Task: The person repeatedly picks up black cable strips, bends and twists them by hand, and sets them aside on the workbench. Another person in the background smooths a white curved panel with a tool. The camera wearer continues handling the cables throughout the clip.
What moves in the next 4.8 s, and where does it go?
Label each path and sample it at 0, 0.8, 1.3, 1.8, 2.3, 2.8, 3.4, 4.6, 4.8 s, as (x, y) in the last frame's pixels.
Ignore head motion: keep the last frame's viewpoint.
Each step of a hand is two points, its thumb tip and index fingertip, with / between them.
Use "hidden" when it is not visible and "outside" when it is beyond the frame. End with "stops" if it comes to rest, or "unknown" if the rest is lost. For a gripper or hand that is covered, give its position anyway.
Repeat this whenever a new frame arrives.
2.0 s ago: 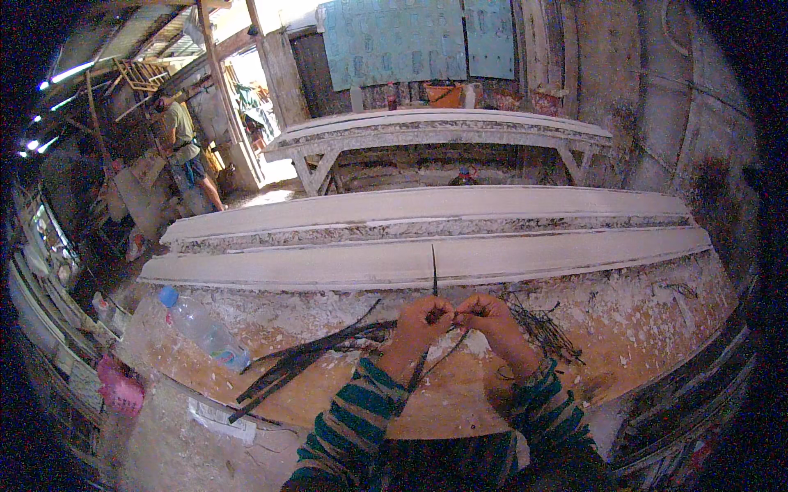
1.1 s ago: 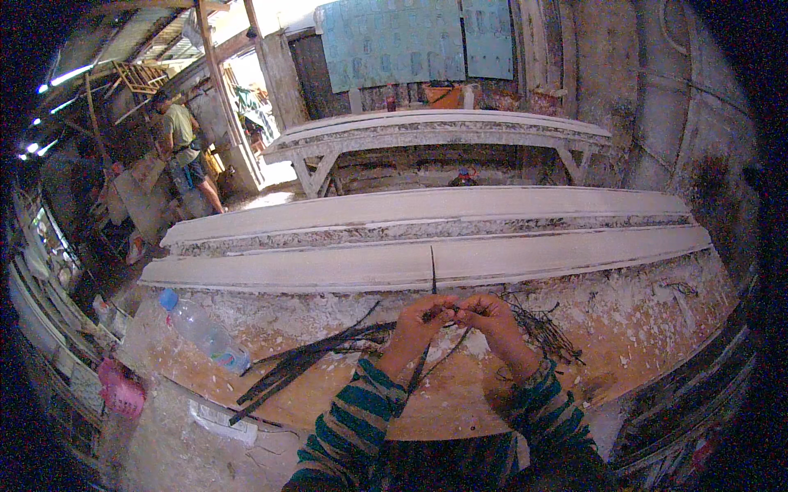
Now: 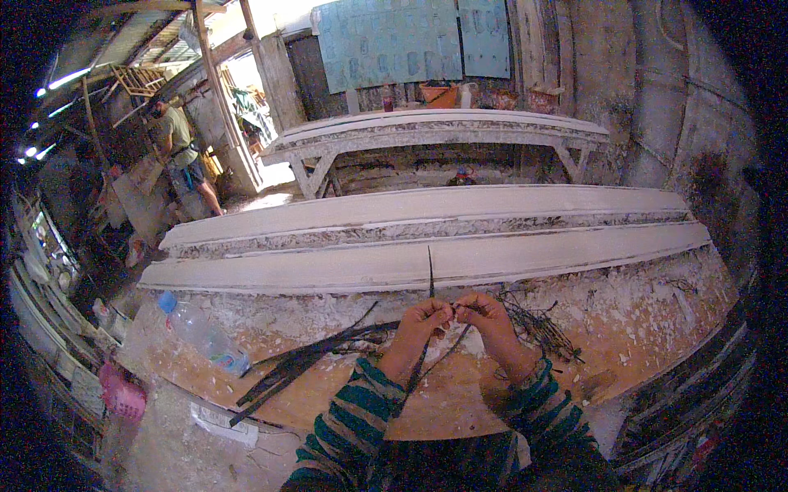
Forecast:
thin black cable strip: (452, 306) (455, 305) (454, 304) (450, 303) (451, 306) (455, 308) (455, 310) (453, 314) (451, 324)
right hand: (458, 312)/(457, 308) (460, 308)/(461, 304) (461, 306)/(464, 305) (456, 311)/(455, 304) (457, 313)/(458, 309) (458, 313)/(457, 310) (463, 313)/(460, 312) (456, 319)/(455, 318) (457, 325)/(456, 324)

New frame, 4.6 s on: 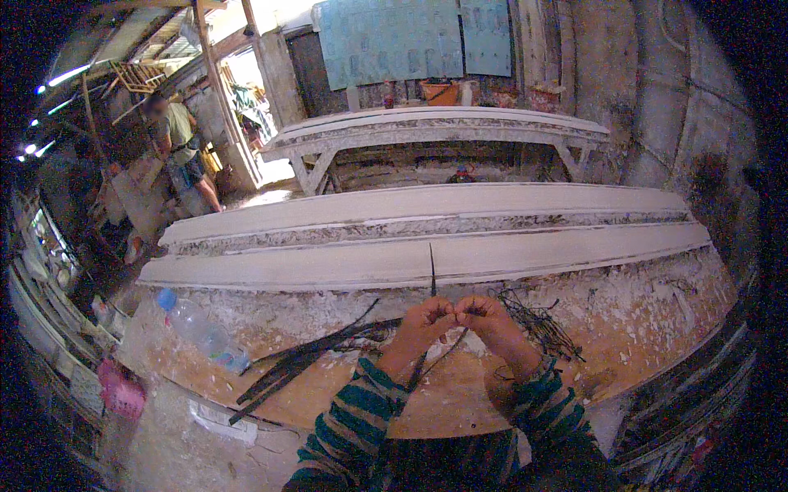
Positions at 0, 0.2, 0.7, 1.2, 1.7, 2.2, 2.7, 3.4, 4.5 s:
thin black cable strip: (454, 312) (453, 323) (451, 333) (451, 321) (447, 320) (456, 334) (446, 330) (463, 292) (478, 302)
left hand: (457, 315)/(455, 317) (452, 320)/(454, 325) (444, 326)/(442, 330) (447, 315)/(449, 298) (445, 313)/(448, 310) (436, 305)/(432, 303) (430, 294)/(427, 290) (438, 311)/(438, 296) (456, 331)/(448, 332)
right hand: (458, 317)/(457, 317) (459, 323)/(458, 322) (461, 332)/(466, 322) (458, 316)/(463, 314) (455, 314)/(451, 313) (446, 321)/(451, 328) (443, 328)/(444, 331) (492, 286)/(489, 281) (492, 285)/(496, 279)

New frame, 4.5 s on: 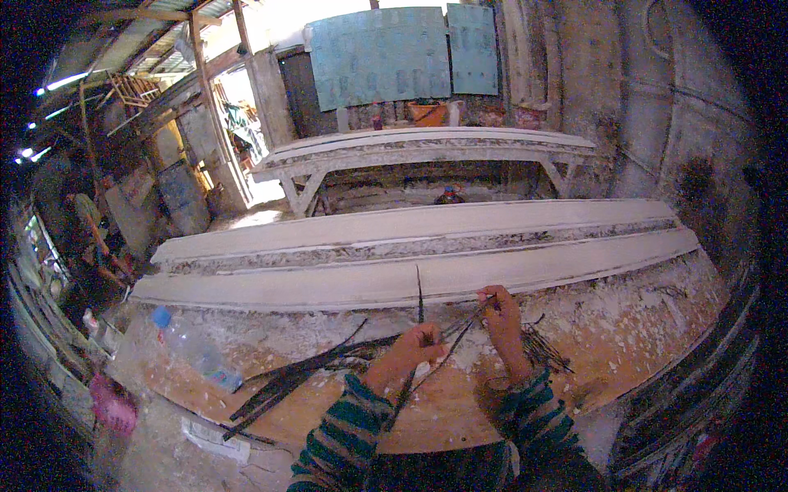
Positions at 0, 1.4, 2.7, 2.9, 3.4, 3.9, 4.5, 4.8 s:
thin black cable strip: (465, 320) (465, 324) (467, 328) (453, 314) (419, 332) (451, 329) (467, 324) (452, 313)
left hand: (445, 348)/(437, 349) (448, 352)/(445, 352) (454, 365)/(450, 359) (427, 326)/(420, 327) (400, 315)/(397, 315) (442, 346)/(436, 343) (461, 361)/(453, 361) (423, 325)/(417, 327)
right hand: (478, 303)/(482, 297) (478, 305)/(482, 301) (476, 311)/(479, 306) (478, 306)/(478, 299) (440, 358)/(436, 352) (454, 324)/(463, 323) (479, 305)/(480, 298) (475, 307)/(476, 303)

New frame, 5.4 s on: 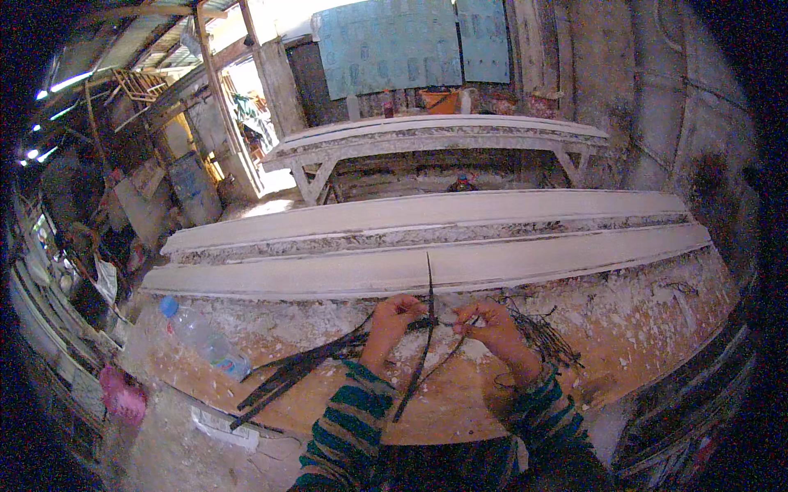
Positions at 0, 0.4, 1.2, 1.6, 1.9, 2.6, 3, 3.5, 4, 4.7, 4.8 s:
thin black cable strip: (443, 317) (478, 324) (459, 298) (422, 315) (431, 322) (440, 328) (455, 318) (482, 318) (448, 304) (443, 320) (452, 319)
left hand: (424, 309)/(421, 309) (468, 359)/(465, 354) (430, 309)/(423, 312) (401, 292)/(400, 296) (413, 299)/(412, 301) (431, 309)/(426, 307) (450, 320)/(449, 320) (475, 354)/(468, 356) (418, 304)/(417, 303) (430, 311)/(428, 310) (442, 321)/(439, 318)
right hand: (454, 331)/(457, 327) (483, 297)/(488, 296) (485, 294)/(487, 289) (438, 354)/(434, 347) (443, 355)/(442, 346) (445, 344)/(453, 341) (460, 319)/(470, 316) (488, 293)/(489, 288) (475, 307)/(473, 305) (454, 332)/(459, 326) (461, 319)/(468, 314)

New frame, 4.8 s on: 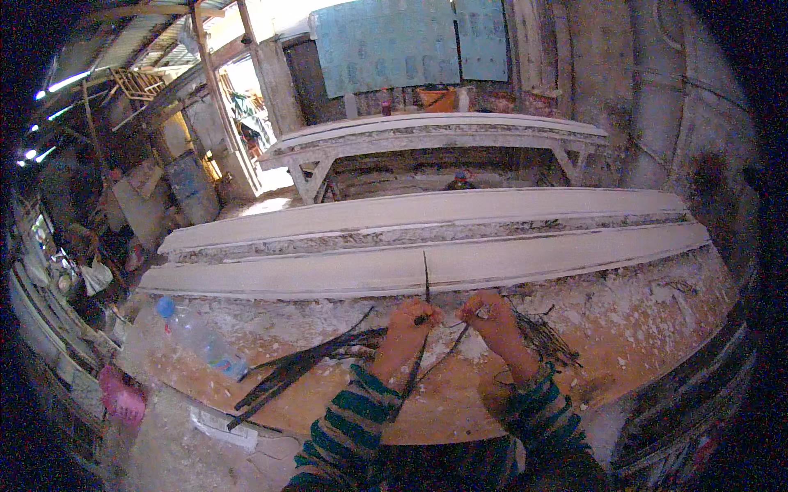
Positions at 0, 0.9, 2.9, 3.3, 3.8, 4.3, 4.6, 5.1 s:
thin black cable strip: (451, 319) (464, 306) (560, 292) hidden hidden hidden hidden hidden
flat black cable strip: (451, 351) (451, 351) (453, 345) (460, 325) (461, 306) (460, 290) (472, 285) (478, 258)
left hand: (440, 320)/(438, 317) (442, 325)/(439, 326) (451, 354)/(446, 349) (449, 333)/(446, 329) (437, 313)/(434, 311) (415, 300)/(412, 295) (410, 302)/(407, 296) (416, 306)/(412, 301)
right hand: (460, 318)/(466, 313) (488, 292)/(491, 292) (595, 268)/(579, 275) (502, 297)/(502, 273) (480, 328)/(478, 312) (505, 294)/(510, 311) (529, 280)/(521, 286) (528, 284)/(527, 267)

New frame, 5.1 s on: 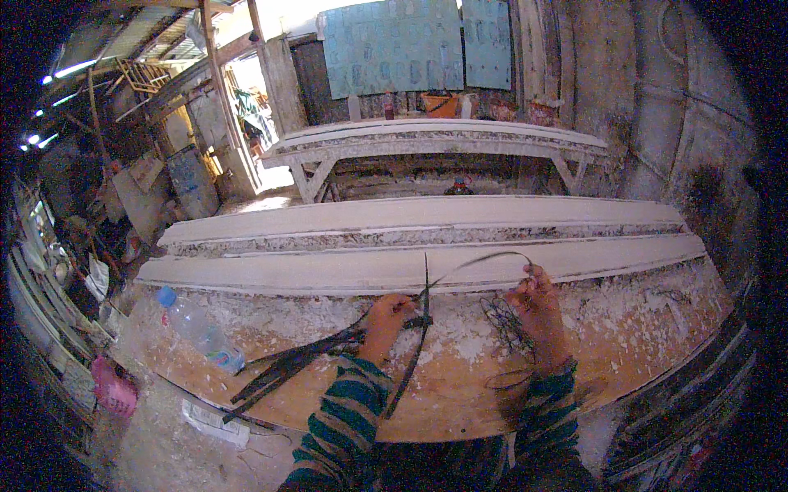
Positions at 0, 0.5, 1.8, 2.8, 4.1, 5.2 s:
flat black cable strip: (474, 261) (440, 253) (458, 307) (426, 280) (431, 273) (435, 271)
left hand: (413, 306)/(409, 302) (440, 313)/(443, 316) (455, 338)/(449, 343) (433, 311)/(440, 316) (451, 318)/(448, 320) (455, 318)/(448, 311)
right hand: (523, 287)/(522, 271) (452, 319)/(453, 321) (461, 310)/(458, 287) (444, 334)/(437, 323) (457, 313)/(459, 315) (456, 319)/(455, 320)

